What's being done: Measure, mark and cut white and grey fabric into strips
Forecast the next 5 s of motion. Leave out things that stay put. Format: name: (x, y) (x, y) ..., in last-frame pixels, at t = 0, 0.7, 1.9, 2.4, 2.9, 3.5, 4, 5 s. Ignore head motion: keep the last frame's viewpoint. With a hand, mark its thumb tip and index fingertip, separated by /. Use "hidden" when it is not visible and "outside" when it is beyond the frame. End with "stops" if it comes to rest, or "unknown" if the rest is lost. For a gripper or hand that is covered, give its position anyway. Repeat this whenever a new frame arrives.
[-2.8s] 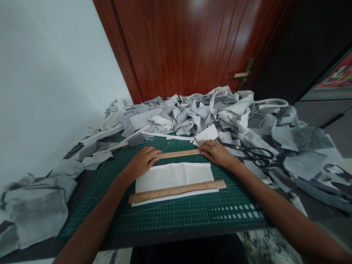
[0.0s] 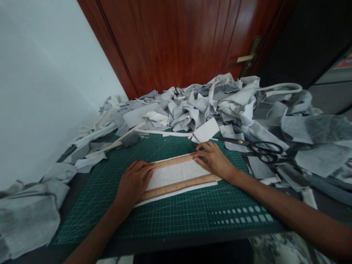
pink tailor's chalk: hidden hidden (219, 139) (219, 139) (219, 139) (219, 139) (217, 138) (221, 146)
black tailor's scissors: (249, 144) (249, 144) (249, 144) (249, 144) (265, 145) (240, 136) (242, 138) (245, 144)
left hand: (152, 169)/(155, 167) (151, 165)/(155, 162) (166, 159)/(171, 157) (166, 159)/(170, 155) (165, 164)/(170, 161) stops
right hand: (195, 158)/(193, 157) (196, 155)/(193, 154) (198, 155)/(194, 153) (218, 140)/(215, 141) (229, 144)/(229, 145) (230, 142)/(232, 144) (227, 137)/(229, 136) (220, 138)/(223, 139)

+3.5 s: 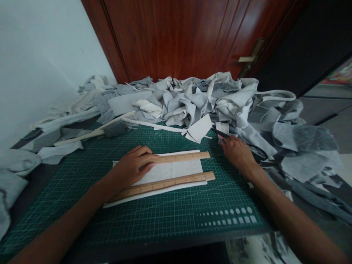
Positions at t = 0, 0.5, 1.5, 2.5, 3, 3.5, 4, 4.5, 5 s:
pink tailor's chalk: (221, 137) (216, 138) (222, 148) (191, 168) (178, 169) (179, 170) (187, 168) (204, 168) (215, 168)
black tailor's scissors: (235, 138) (237, 140) (241, 147) stops
left hand: (154, 162)/(159, 160) (154, 163)/(159, 161) (155, 162)/(160, 158) (158, 162)/(160, 159) (159, 161)/(164, 156) (159, 162)/(166, 157) (158, 161)/(168, 161) stops
right hand: (223, 143)/(224, 145) (221, 137)/(222, 137) (215, 138)/(216, 139) (190, 154)/(187, 154) (181, 160)/(180, 161) (180, 161)/(180, 163) (183, 160)/(184, 162) (194, 158)/(195, 159) (204, 156)/(204, 157)

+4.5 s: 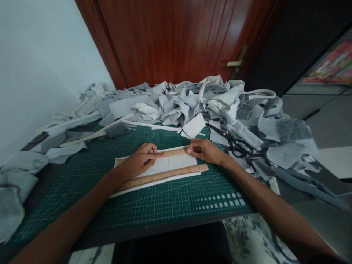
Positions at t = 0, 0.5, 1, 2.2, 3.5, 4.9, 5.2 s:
pink tailor's chalk: (190, 152) (197, 150) (179, 154) (195, 151) (186, 154) (179, 153) (170, 154)
left hand: (155, 158)/(165, 156) (154, 158)/(165, 156) (155, 158)/(166, 156) (156, 158)/(165, 156) (153, 160)/(160, 159) (151, 156)/(162, 157) (143, 158)/(154, 159)
right hand: (188, 153)/(189, 154) (197, 151)/(198, 152) (178, 155)/(180, 156) (193, 152)/(195, 153) (184, 156)/(185, 156) (175, 155)/(179, 156) (165, 157)/(170, 156)

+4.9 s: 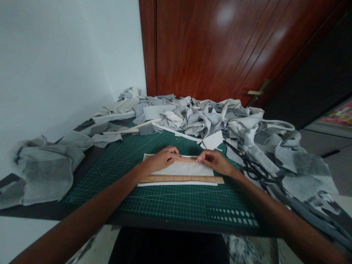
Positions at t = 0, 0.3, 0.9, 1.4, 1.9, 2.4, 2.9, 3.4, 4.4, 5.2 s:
short wooden ruler: (183, 159) (181, 159) (187, 160) (190, 159) (181, 159) (190, 160) (179, 159) (181, 160) (183, 159) (184, 159)
pink tailor's chalk: (200, 160) (192, 159) (164, 158) (164, 160) (191, 162) (163, 160) (184, 161) (193, 159) (152, 158) (154, 159)
left hand: (173, 157)/(182, 160) (167, 157)/(175, 160) (162, 156)/(169, 150) (164, 156)/(164, 161) (162, 156)/(169, 160) (163, 155)/(171, 152) (162, 157)/(171, 157) (159, 157)/(171, 159) (153, 155)/(154, 157) (153, 155)/(153, 160)
right hand: (197, 160)/(199, 162) (189, 160)/(190, 161) (164, 160)/(164, 161) (164, 162)/(164, 161) (190, 163)/(191, 164) (163, 161)/(162, 161) (184, 163)/(183, 163) (191, 159)/(192, 161) (152, 160)/(151, 160) (155, 162)/(153, 162)

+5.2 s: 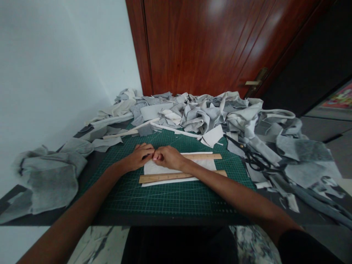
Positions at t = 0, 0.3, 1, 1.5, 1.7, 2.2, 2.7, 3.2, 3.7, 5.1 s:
short wooden ruler: (185, 156) (170, 157) (184, 157) (180, 157) (192, 156) (182, 157) (190, 156) (183, 156) (189, 157) (183, 153)
folded white fabric piece: (175, 170) (175, 170) (175, 170) (175, 170) (175, 170) (175, 170) (175, 170) (175, 170) (175, 170) (190, 159)
pink tailor's chalk: (156, 159) (173, 160) (153, 159) (185, 158) (168, 158) (147, 161) (162, 160) (147, 160) (163, 160) (245, 147)
left hand: (154, 155)/(154, 160) (154, 155)/(157, 159) (154, 155)/(155, 160) (155, 156)/(157, 158) (155, 156)/(157, 157) (154, 156)/(149, 160) (154, 155)/(157, 158) (154, 155)/(150, 160) (154, 155)/(156, 158) (161, 155)/(164, 151)
right hand: (156, 162)/(154, 162) (173, 161)/(173, 162) (154, 161)/(153, 161) (183, 159)/(183, 160) (164, 160)/(165, 160) (146, 161)/(145, 161) (163, 160)/(161, 160) (147, 161)/(146, 161) (163, 160)/(160, 161) (209, 153)/(206, 149)

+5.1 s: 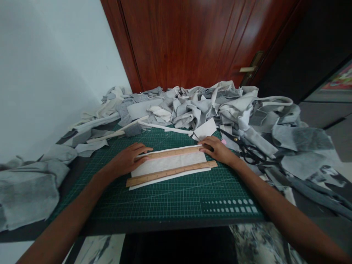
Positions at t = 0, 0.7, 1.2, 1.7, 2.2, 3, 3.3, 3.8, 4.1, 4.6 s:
short wooden ruler: (173, 153) (170, 152) (170, 152) (170, 150) (167, 149) (170, 148) (169, 149) (172, 154) (175, 161) (176, 159)
long wooden ruler: (173, 172) (174, 169) (178, 172) (180, 174) (180, 174) (173, 172) (173, 172) (171, 182) (173, 193) (173, 192)
folded white fabric piece: (169, 163) (169, 159) (173, 161) (171, 161) (169, 162) (170, 161) (166, 164) (166, 172) (170, 179) (170, 180)
left hand: (149, 157)/(153, 151) (176, 176)/(186, 170) (177, 178)/(188, 173) (177, 181)/(188, 171) (175, 182)/(187, 169) (162, 146)/(167, 144) (166, 150)/(169, 149) (170, 156)/(171, 155) (173, 162)/(174, 161) (174, 161)/(174, 161)
right hand: (201, 149)/(197, 145) (186, 153)/(184, 153) (179, 153)/(177, 152) (178, 148)/(176, 149) (174, 148)/(172, 149) (176, 147)/(173, 148) (173, 163)/(169, 160) (173, 188)/(170, 187) (174, 201)/(170, 197) (174, 199)/(171, 196)

